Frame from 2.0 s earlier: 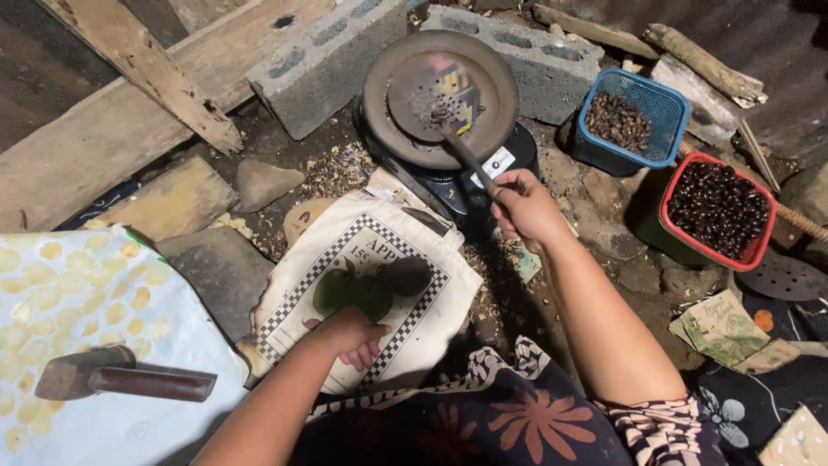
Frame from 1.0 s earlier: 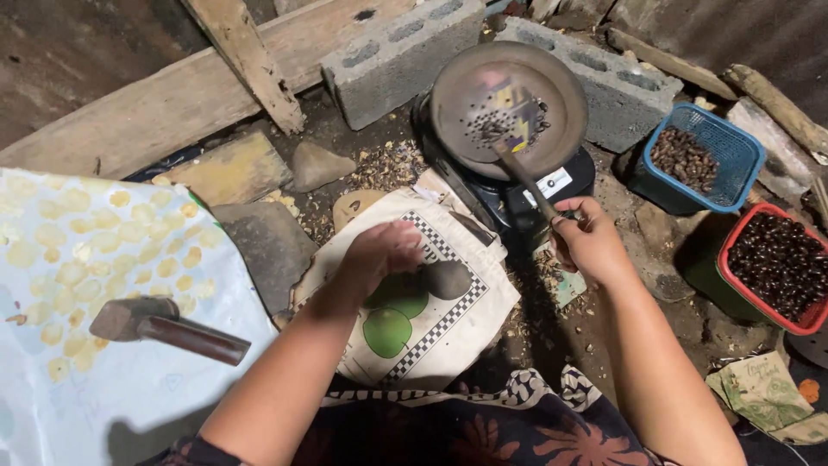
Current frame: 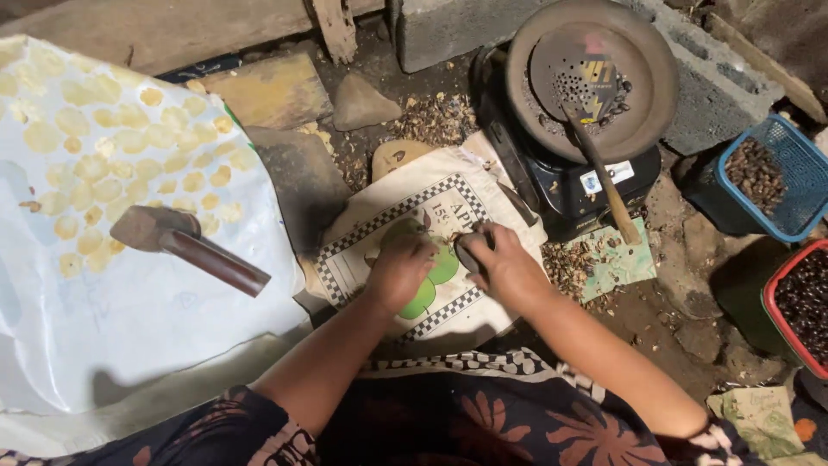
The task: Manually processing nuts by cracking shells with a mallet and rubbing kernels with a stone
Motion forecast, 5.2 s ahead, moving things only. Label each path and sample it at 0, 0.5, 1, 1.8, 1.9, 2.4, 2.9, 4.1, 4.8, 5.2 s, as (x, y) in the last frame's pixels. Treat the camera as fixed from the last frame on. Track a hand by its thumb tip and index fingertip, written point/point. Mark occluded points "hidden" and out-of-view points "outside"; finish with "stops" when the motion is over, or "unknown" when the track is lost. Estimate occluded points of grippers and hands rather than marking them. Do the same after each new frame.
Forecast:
round grey stone: (474, 249) (468, 234) (470, 244) (437, 244) (442, 240) (448, 226) (420, 230) (457, 213) stops
small handful of roasted nuts: (435, 242) (442, 243) (429, 241) (417, 235) (420, 235) hidden hidden (431, 241) (416, 258) hidden
left hand: (436, 261)/(434, 242) (443, 255)/(442, 245) (420, 249)/(420, 241) (416, 249)/(412, 241) (424, 253)/(417, 240) (405, 248)/(404, 242) (407, 240)/(404, 221) (409, 233)/(410, 240) (420, 234)/(421, 248) (243, 211)/(265, 201)
right hand: (470, 272)/(469, 238) (463, 250)/(475, 218) (458, 256)/(470, 230) (438, 261)/(441, 230) (442, 258)/(445, 226) (443, 240)/(453, 215) (422, 250)/(423, 220) (450, 264)/(450, 256) (526, 163)/(530, 164) (424, 158)/(434, 144)

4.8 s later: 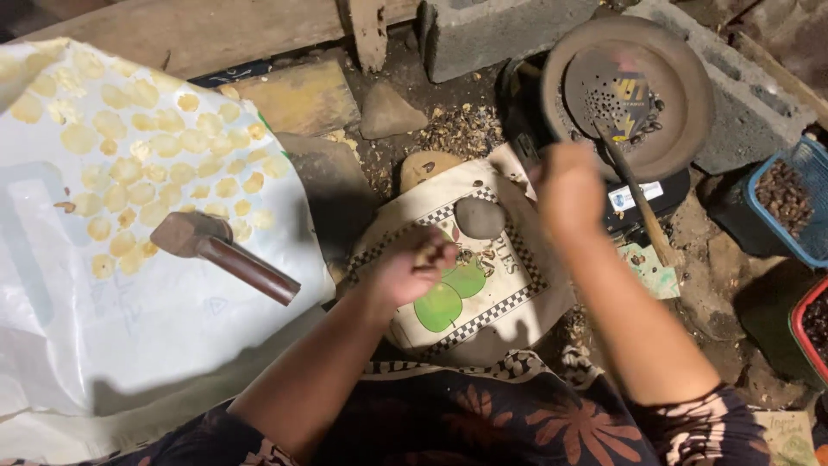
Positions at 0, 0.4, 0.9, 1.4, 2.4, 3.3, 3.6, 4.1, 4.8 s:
mallet with dark brown handle: (216, 250) (216, 250) (135, 263) outside outside (57, 300) (30, 318) outside (34, 310)
left hand: (435, 236)/(436, 250) (273, 206)/(292, 197) (142, 288)/(139, 273) (173, 283)/(163, 280) (150, 297)/(136, 295) (104, 339)/(104, 332) (100, 336)/(83, 318) (86, 328)/(61, 317) (80, 332)/(73, 320)
right hand: (539, 169)/(543, 170) (446, 159)/(456, 147) (205, 270)/(231, 251) (99, 266)/(127, 282) (68, 273)/(104, 269) (139, 287)/(171, 263) (125, 303)/(159, 279) (112, 319)/(142, 308) (124, 306)/(156, 276)

